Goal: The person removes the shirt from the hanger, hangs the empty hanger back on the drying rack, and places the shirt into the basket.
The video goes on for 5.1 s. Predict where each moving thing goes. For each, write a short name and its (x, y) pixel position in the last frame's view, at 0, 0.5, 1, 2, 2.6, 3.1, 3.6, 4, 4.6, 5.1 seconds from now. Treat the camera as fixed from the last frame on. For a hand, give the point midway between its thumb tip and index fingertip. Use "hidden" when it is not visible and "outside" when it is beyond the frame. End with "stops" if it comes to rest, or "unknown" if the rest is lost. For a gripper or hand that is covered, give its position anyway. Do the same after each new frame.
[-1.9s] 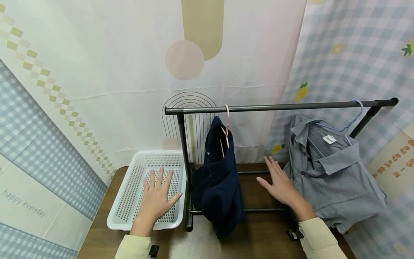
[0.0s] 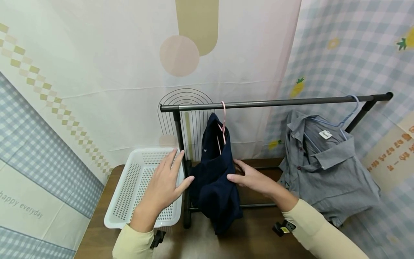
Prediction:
navy blue shirt: (216, 180) (215, 179) (215, 180) (216, 180) (217, 178) (218, 178) (221, 180) (225, 184) (229, 187) (234, 190)
pink hanger: (222, 139) (221, 139) (221, 140) (222, 141) (225, 141) (229, 145) (231, 150) (231, 155) (234, 158) (239, 163)
left hand: (190, 164) (192, 158) (196, 155) (204, 146) (210, 140) (218, 137) (231, 138) (238, 144) (239, 154) (246, 157)
right hand: (232, 165) (229, 170) (228, 173) (228, 173) (229, 173) (233, 176) (237, 180) (240, 185) (248, 189) (258, 188)

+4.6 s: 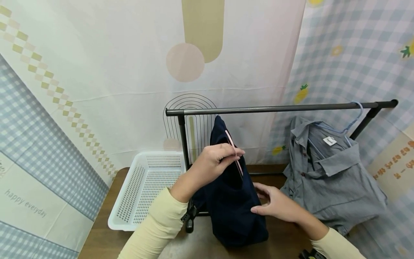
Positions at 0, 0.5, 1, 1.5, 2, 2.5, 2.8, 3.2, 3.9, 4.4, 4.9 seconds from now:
navy blue shirt: (232, 191) (237, 194) (242, 197) (247, 197) (249, 197) (246, 195) (241, 195) (235, 196) (226, 197) stops
pink hanger: (237, 162) (242, 167) (244, 172) (245, 173) (245, 173) (243, 172) (238, 171) (232, 168) (221, 165) stops
left hand: (242, 157) (249, 161) (252, 164) (255, 165) (256, 164) (254, 156) (249, 152) (243, 145) (230, 136) (229, 137) (229, 139)
right hand: (250, 193) (261, 193) (270, 189) (278, 184) (282, 179) (282, 170) (278, 166) (270, 165) (255, 160) (247, 160) (242, 161)

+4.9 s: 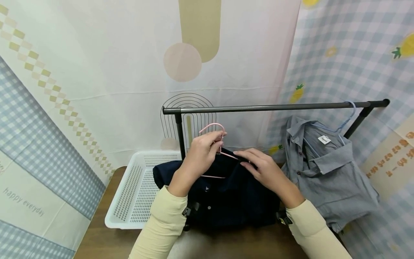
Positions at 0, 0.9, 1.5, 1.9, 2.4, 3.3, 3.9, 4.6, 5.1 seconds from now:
pink hanger: (218, 164) (215, 166) (215, 166) (214, 167) (213, 167) (211, 167) stops
left hand: (225, 138) (222, 139) (221, 139) (219, 139) (218, 140) (213, 141) (213, 142) (210, 142) (209, 142)
right hand: (239, 159) (244, 162) (250, 163) (255, 164) (259, 164) (264, 164) (270, 163) (274, 165) (274, 166)

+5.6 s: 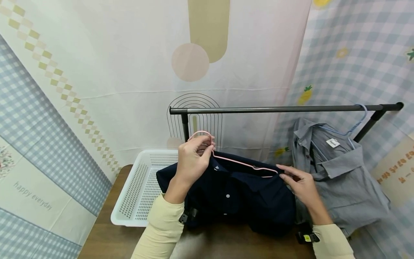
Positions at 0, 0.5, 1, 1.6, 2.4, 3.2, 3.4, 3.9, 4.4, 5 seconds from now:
navy blue shirt: (230, 195) (232, 196) (231, 197) (228, 198) (226, 199) (226, 200) (226, 199) (226, 200) (223, 201) (223, 202)
pink hanger: (215, 167) (220, 166) (221, 166) (223, 166) (226, 167) (228, 167) (228, 167) (229, 167) (232, 168) (237, 168)
left hand: (216, 143) (217, 141) (220, 141) (225, 142) (228, 143) (232, 144) (232, 144) (234, 144) (238, 148) (227, 157)
right hand: (281, 171) (278, 175) (274, 176) (275, 174) (274, 169) (261, 174) (261, 175) (263, 178) (266, 181) (271, 182)

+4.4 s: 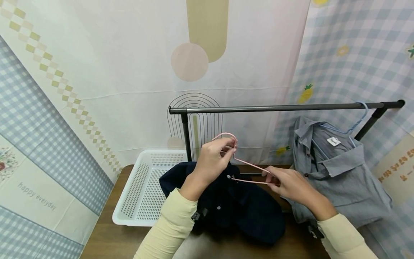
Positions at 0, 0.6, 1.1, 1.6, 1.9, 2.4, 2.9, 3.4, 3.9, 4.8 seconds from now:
pink hanger: (232, 168) (237, 168) (242, 168) (250, 168) (260, 168) (270, 168) (285, 161) (287, 156) (288, 154) (304, 150)
left hand: (238, 147) (227, 156) (216, 162) (216, 158) (216, 154) (212, 153) (214, 153) (233, 163) (260, 174) (282, 219)
right hand: (266, 181) (271, 181) (275, 181) (283, 184) (293, 186) (304, 188) (320, 187) (317, 182) (316, 180) (326, 182)

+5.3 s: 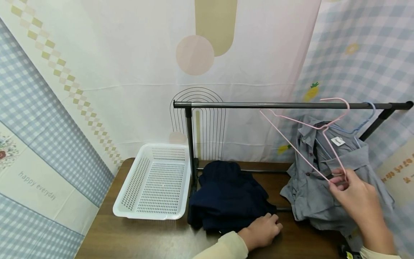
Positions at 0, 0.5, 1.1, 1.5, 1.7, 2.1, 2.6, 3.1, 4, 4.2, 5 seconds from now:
left hand: (280, 231) (286, 235) (273, 209) (248, 184) (237, 178) (225, 174) (217, 173) (217, 178) (223, 192) (226, 195) (226, 198)
right hand: (332, 177) (336, 175) (334, 178) (334, 180) (335, 182) (337, 179) (314, 173) (277, 174) (253, 197) (247, 200) (242, 199)

